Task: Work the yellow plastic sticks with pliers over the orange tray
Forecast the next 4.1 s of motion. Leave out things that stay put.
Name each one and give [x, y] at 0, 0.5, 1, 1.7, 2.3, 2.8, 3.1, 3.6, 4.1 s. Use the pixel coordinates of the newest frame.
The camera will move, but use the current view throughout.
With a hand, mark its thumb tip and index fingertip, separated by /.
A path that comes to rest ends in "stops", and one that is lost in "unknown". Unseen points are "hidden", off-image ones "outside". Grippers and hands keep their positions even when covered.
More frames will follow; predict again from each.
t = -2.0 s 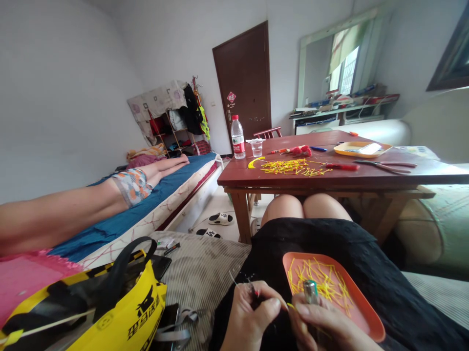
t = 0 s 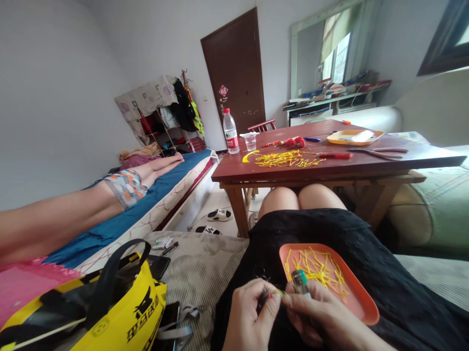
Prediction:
green-topped lighter: [301, 287] [299, 285] [302, 283] [303, 283] [303, 284] [304, 283] [308, 283] [306, 285] [313, 292]
thin yellow plastic stick: [283, 293] [281, 291] [284, 285] [283, 285] [286, 296] [278, 288] [276, 286] [285, 300] [289, 293]
small bundle of thin wires with red band: [265, 293] [263, 292] [258, 288] [253, 287] [258, 286] [246, 282] [243, 283] [264, 289] [261, 291]
left hand: [280, 291]/[282, 312] [281, 289]/[282, 312] [279, 290]/[289, 305] [279, 300]/[272, 310] [285, 289]/[280, 305] [270, 280]/[269, 295] [266, 278]/[266, 289] [283, 293]/[274, 307] [283, 292]/[275, 307]
right hand: [283, 296]/[298, 318] [281, 290]/[296, 315] [285, 281]/[297, 310] [286, 286]/[298, 309] [287, 297]/[299, 319] [286, 282]/[289, 307] [288, 279]/[293, 303] [287, 293]/[296, 311] [282, 302]/[285, 307]

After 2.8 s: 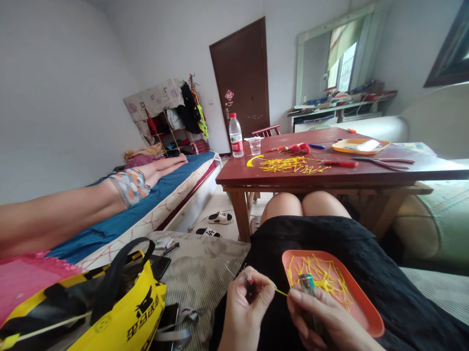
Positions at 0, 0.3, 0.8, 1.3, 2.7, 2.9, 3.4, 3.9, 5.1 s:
green-topped lighter: [309, 290] [313, 289] [310, 292] [317, 299] [303, 293] [305, 303] stops
thin yellow plastic stick: [281, 292] [280, 291] [288, 305] [293, 298] [286, 292] [288, 299] stops
small bundle of thin wires with red band: [249, 285] [247, 286] [267, 293] [264, 295] [261, 290] stops
left hand: [274, 284]/[272, 299] [270, 282]/[269, 293] [287, 298]/[278, 312] [287, 297]/[278, 313] [281, 301]/[277, 313] stops
right hand: [290, 287]/[293, 313] [293, 285]/[297, 309] [291, 298]/[300, 318] [286, 307]/[288, 313] [300, 275]/[293, 312] [292, 276]/[308, 330] [292, 278]/[308, 328] stops

